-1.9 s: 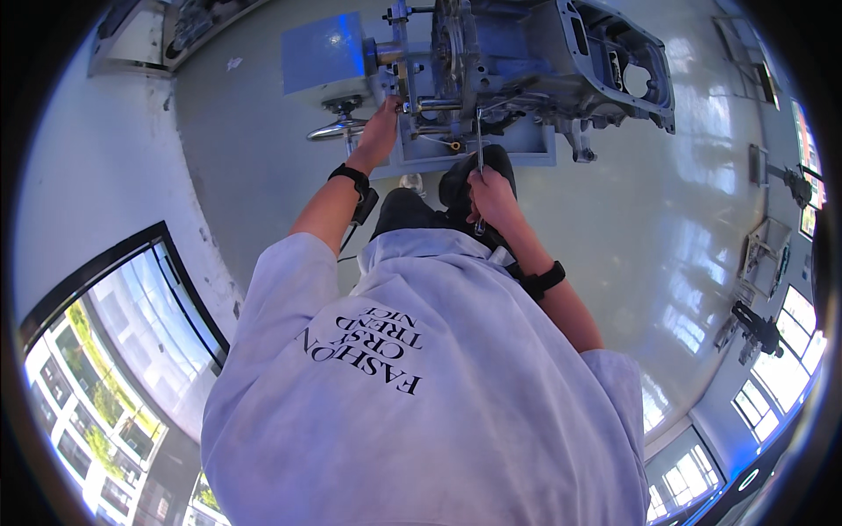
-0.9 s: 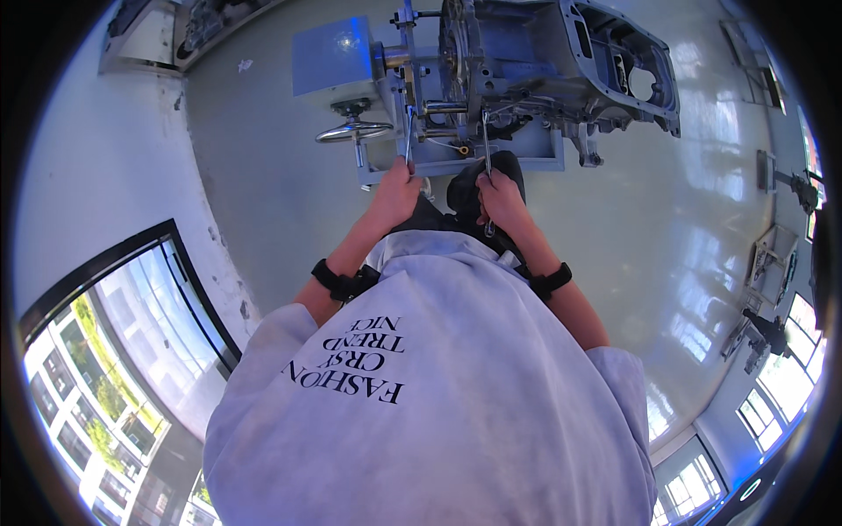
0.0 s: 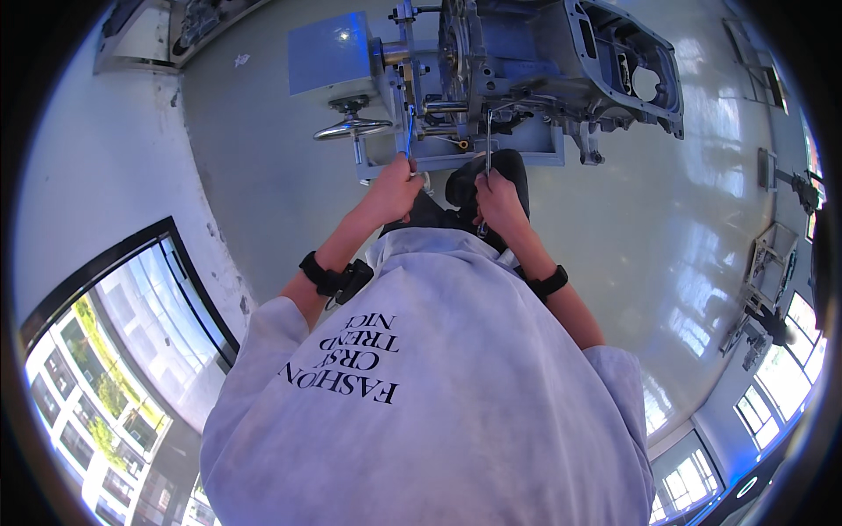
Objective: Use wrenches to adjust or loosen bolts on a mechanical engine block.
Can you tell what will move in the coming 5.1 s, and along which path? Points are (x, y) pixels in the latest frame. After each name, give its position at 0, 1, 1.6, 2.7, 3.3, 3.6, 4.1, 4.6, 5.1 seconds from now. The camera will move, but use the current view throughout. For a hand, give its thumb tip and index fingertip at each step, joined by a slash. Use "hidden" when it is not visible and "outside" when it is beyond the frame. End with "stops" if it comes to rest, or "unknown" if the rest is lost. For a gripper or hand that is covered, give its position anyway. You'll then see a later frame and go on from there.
silver combination wrench: (409, 145) (368, 122) (407, 146) (372, 124) (399, 145) (409, 146) (410, 145) (409, 120) (395, 139)
left hand: (422, 176)/(415, 173) (380, 138)/(383, 134) (414, 174)/(407, 162) (378, 130)/(382, 133) (401, 172)/(400, 169) (412, 177)/(407, 174) (419, 180)/(407, 172) (404, 133)/(403, 120) (395, 158)/(395, 138)

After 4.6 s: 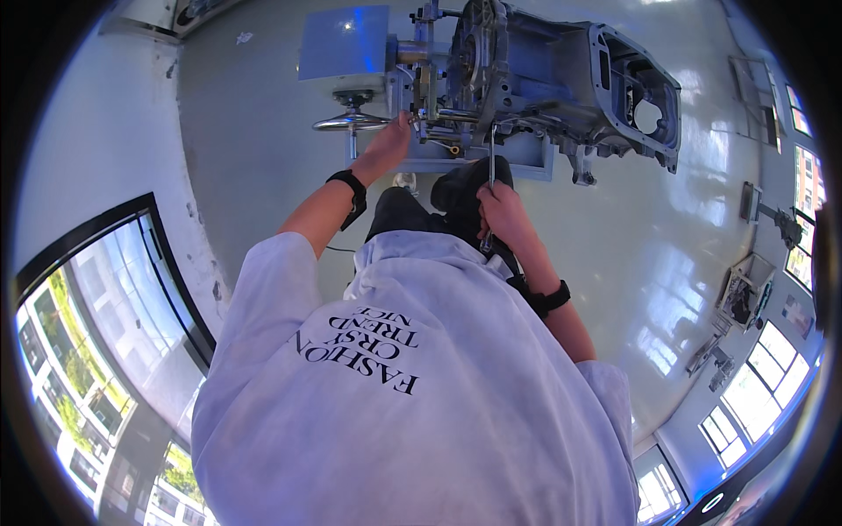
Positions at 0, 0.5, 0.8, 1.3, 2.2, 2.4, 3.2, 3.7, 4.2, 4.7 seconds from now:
silver combination wrench: (412, 120) (399, 138) (412, 145) (418, 130) (413, 142) (412, 143) (417, 145) (410, 122) (395, 137) (418, 144)
left hand: (405, 132)/(406, 119) (397, 157)/(399, 137) (410, 162)/(408, 130) (417, 150)/(412, 124) (413, 169)/(407, 148) (415, 166)/(409, 145) (423, 171)/(418, 155) (411, 122)/(411, 118) (398, 155)/(396, 145) (427, 176)/(421, 155)

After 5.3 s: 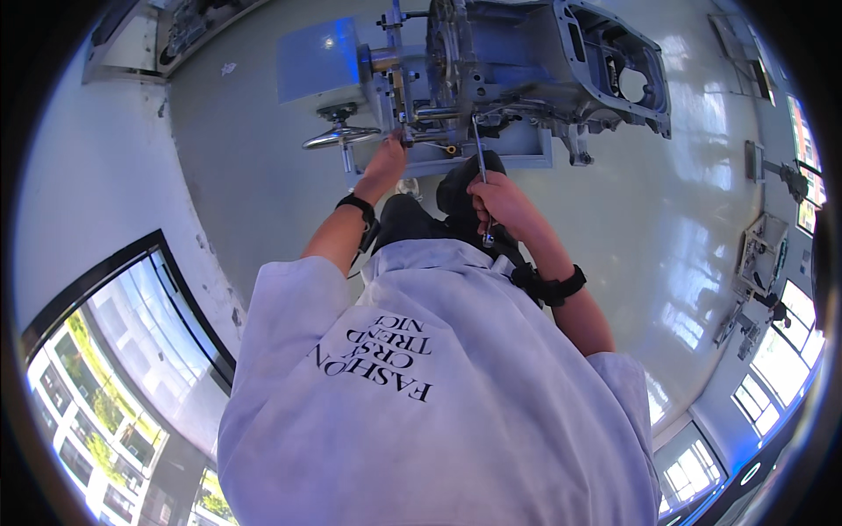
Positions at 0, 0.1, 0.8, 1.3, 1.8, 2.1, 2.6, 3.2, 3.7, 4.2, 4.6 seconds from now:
silver combination wrench: (397, 131) (384, 135) (392, 154) (399, 141) (396, 141) (351, 157) (395, 144) (403, 140) (406, 148) (383, 155) (391, 151)
left hand: (398, 139)/(393, 126) (389, 144)/(386, 135) (397, 178)/(388, 149) (409, 178)/(388, 143) (401, 150)/(393, 135) (361, 171)/(362, 163) (405, 163)/(398, 144) (420, 169)/(397, 153) (421, 159)/(419, 155) (391, 164)/(396, 168) (404, 165)/(408, 167)

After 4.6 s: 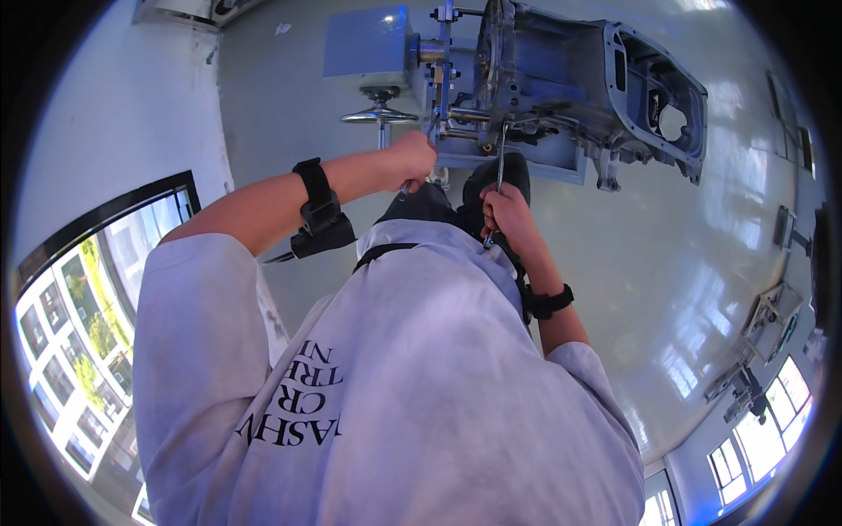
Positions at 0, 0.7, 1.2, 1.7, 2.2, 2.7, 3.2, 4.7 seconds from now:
silver combination wrench: (426, 142) (429, 139) (431, 140) (435, 133) (410, 132) (421, 142) (413, 148) (410, 134)
left hand: (435, 158)/(439, 160) (431, 150)/(433, 153) (435, 146)/(436, 141) (441, 142)/(444, 137) (412, 129)/(416, 130) (440, 141)/(443, 142) (431, 144)/(435, 143) (439, 131)/(426, 130)
right hand: (489, 197)/(484, 195) (487, 199)/(483, 199) (484, 202)/(487, 203) (487, 199)/(492, 202) (489, 205)/(495, 209) (512, 184)/(509, 208) (516, 175)/(510, 199) unknown

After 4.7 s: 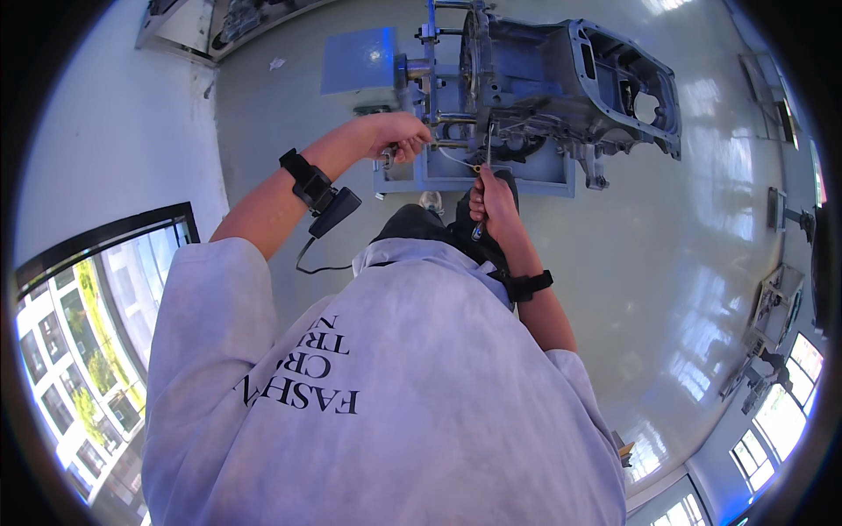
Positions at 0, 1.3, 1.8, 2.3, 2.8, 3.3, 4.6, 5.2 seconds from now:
silver combination wrench: (403, 141) (405, 138) (401, 148) (417, 150) (402, 169) (388, 187) (368, 265) (525, 241)
long silver combination wrench: hidden (485, 175) (482, 183) (476, 191) (465, 206) (468, 221) (577, 283) (625, 307)
left hand: (429, 137)/(417, 135) (427, 144)/(415, 145) (421, 146)/(413, 151) (422, 189)/(414, 190) (397, 188)/(388, 189) (394, 203)/(388, 205) (378, 266)/(373, 274) (534, 246)/(524, 249)

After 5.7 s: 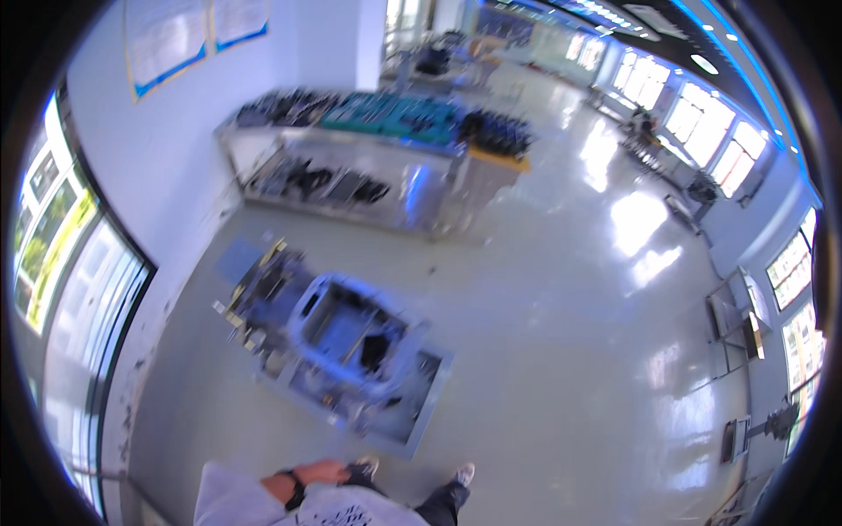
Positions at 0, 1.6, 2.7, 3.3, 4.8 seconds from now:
silver combination wrench: hidden (394, 297) (347, 126) (358, 125) (360, 132)
long silver combination wrench: hidden (456, 146) (424, 118) (435, 118) (434, 139)
left hand: (349, 475)/(345, 475) (403, 296)/(406, 303) (364, 128)/(361, 132) (357, 124)/(354, 128) (358, 131)/(356, 136)
right hand: (470, 471)/(470, 480) (455, 147)/(454, 152) (432, 116)/(435, 117) (439, 109)/(440, 115) (438, 128)/(445, 128)

